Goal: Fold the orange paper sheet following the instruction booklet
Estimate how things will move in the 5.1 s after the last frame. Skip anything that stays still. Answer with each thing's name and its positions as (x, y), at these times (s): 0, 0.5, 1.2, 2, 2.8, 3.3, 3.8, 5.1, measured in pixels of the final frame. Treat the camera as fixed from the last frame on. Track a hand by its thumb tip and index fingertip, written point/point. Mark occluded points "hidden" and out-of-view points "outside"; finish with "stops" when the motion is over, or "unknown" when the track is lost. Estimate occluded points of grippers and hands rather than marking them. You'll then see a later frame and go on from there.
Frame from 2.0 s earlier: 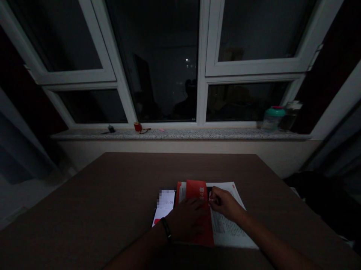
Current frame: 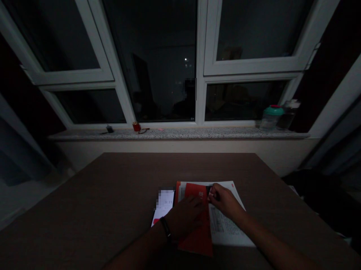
orange paper sheet: (197, 217) (197, 217) (196, 218) (196, 221) (196, 223) (196, 223) (196, 223) (195, 231)
small pink tool: (212, 196) (211, 204) (211, 202) (212, 197) (211, 193) (209, 200) (211, 196) (212, 194)
left hand: (202, 226)/(207, 210) (203, 225)/(208, 206) (202, 226)/(208, 207) (204, 224)/(207, 212) (202, 225)/(206, 211) (202, 224)/(208, 208) (201, 222)/(209, 208) (202, 216)/(209, 212)
right hand: (211, 197)/(214, 198) (211, 207)/(214, 207) (212, 204)/(215, 205) (211, 194)/(213, 196) (211, 195)/(214, 196) (212, 204)/(214, 204) (211, 198)/(213, 199) (212, 197)/(216, 199)

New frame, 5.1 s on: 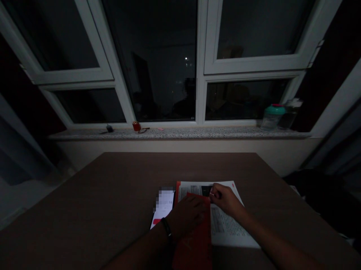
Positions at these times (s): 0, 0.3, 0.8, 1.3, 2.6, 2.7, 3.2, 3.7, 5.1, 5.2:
orange paper sheet: (195, 231) (195, 231) (195, 231) (195, 229) (195, 229) (195, 229) (194, 223) (194, 222) (196, 219) (196, 218)
small pink tool: (213, 194) (211, 202) (214, 196) hidden hidden hidden hidden (211, 202) (211, 205) (211, 205)
left hand: (202, 216)/(209, 213) (203, 217)/(210, 211) (203, 218)/(209, 213) (205, 229)/(211, 208) (206, 232)/(211, 208) (205, 232)/(210, 208) (203, 224)/(208, 205) (201, 224)/(208, 208) (205, 232)/(209, 204) (206, 231)/(209, 203)
right hand: (212, 197)/(217, 199) (211, 205)/(217, 206) (214, 194)/(217, 198) (212, 205)/(214, 211) (215, 196)/(216, 200) (216, 194)/(216, 197) (213, 207)/(214, 210) (214, 204)/(216, 206) (214, 208)/(216, 208) (214, 209)/(216, 209)

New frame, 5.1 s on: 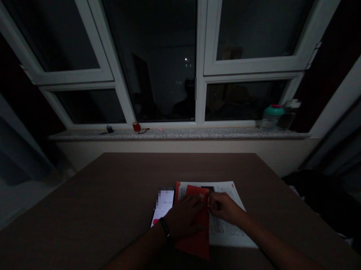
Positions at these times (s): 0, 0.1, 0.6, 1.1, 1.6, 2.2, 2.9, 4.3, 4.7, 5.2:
orange paper sheet: (195, 219) (195, 219) (197, 212) (196, 212) (199, 208) (198, 209) (198, 204) (197, 197) stops
small pink tool: (211, 205) (210, 205) (212, 202) (211, 202) (212, 198) (212, 201) (211, 201) (211, 210) (214, 203) (216, 196)
left hand: (205, 232)/(208, 204) (205, 231)/(208, 204) (203, 226)/(205, 202) (202, 225)/(206, 203) (202, 227)/(205, 202) (202, 227)/(205, 202) (201, 222)/(205, 203) (202, 223)/(201, 200) (196, 211)/(201, 200) (197, 216)/(202, 204)
right hand: (213, 208)/(215, 208) (213, 209)/(215, 209) (214, 206)/(216, 207) (212, 204)/(215, 205) (212, 200)/(215, 202) (211, 203)/(215, 204) (211, 203)/(215, 205) (213, 213)/(217, 212) (214, 221)/(219, 218) (217, 198)/(217, 199)

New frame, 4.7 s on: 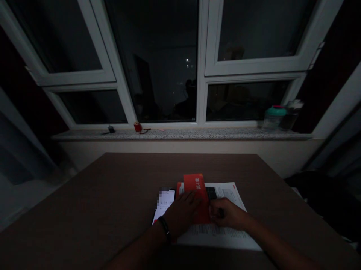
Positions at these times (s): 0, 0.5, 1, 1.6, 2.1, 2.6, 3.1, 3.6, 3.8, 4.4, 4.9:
orange paper sheet: (197, 198) (199, 200) (206, 207) (210, 207) (209, 206) (209, 204) (204, 201) (204, 204) (204, 209) (205, 204) (207, 209)
small pink tool: (215, 204) (217, 197) (218, 198) (215, 194) (215, 199) (219, 192) (228, 187) (233, 188) (234, 187) (233, 186) (234, 202)
left hand: (197, 212)/(202, 201) (198, 217)/(203, 205) (205, 225)/(210, 210) (193, 210)/(197, 204) (195, 205)/(198, 203) (208, 229)/(214, 203) (206, 227)/(206, 205) (203, 223)/(204, 200) (201, 222)/(204, 203) (204, 223)/(208, 207) (203, 214)/(207, 204)
right hand: (215, 222)/(220, 219) (218, 199)/(218, 200) (220, 200)/(217, 203) (216, 206)/(211, 196) (214, 206)/(209, 198) (214, 193)/(214, 188) (227, 183)/(224, 185) (227, 187)/(225, 188) (228, 184)/(224, 184) (224, 187)/(223, 181) (228, 203)/(218, 201)

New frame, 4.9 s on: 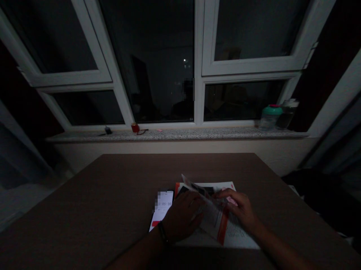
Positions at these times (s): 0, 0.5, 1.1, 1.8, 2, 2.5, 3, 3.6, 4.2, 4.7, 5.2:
orange paper sheet: (206, 209) (205, 209) (207, 211) (202, 204) (203, 203) (203, 212) (206, 212) (203, 211) (200, 199) (202, 197) (206, 205)
small pink tool: (232, 201) (221, 201) (226, 193) (226, 194) (226, 196) (221, 204) hidden hidden (213, 189) (214, 189) (220, 195)
left hand: (202, 215)/(206, 204) (196, 205)/(198, 204) (198, 210)/(200, 197) (189, 194)/(194, 188) (190, 195)/(193, 198) (195, 204)/(198, 202) (207, 221)/(201, 199) (204, 219)/(203, 208) (195, 205)/(200, 205) (196, 202)/(198, 201) (199, 203)/(198, 202)
right hand: (226, 203)/(216, 201) (213, 201)/(211, 203) (219, 196)/(218, 193) (219, 194)/(215, 193) (219, 194)/(216, 194) (213, 204)/(210, 202) (210, 205)/(206, 206) (209, 205)/(205, 208) (205, 206)/(202, 196) (210, 200)/(207, 201) (212, 195)/(210, 198)

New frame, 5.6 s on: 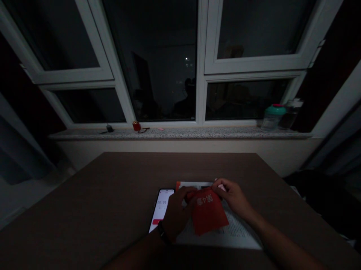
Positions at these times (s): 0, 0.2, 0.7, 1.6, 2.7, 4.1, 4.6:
left hand: (196, 197)/(198, 192) (195, 199)/(198, 194) (193, 206)/(196, 203) (195, 205)/(192, 205) (200, 213)/(207, 201) (206, 225)/(205, 200) (206, 225)/(205, 199)
right hand: (213, 186)/(215, 193) (212, 187)/(214, 192) (212, 196)/(210, 199) (209, 199)/(208, 198) (206, 223)/(200, 201) (223, 195)/(220, 194) (215, 202)/(214, 204)

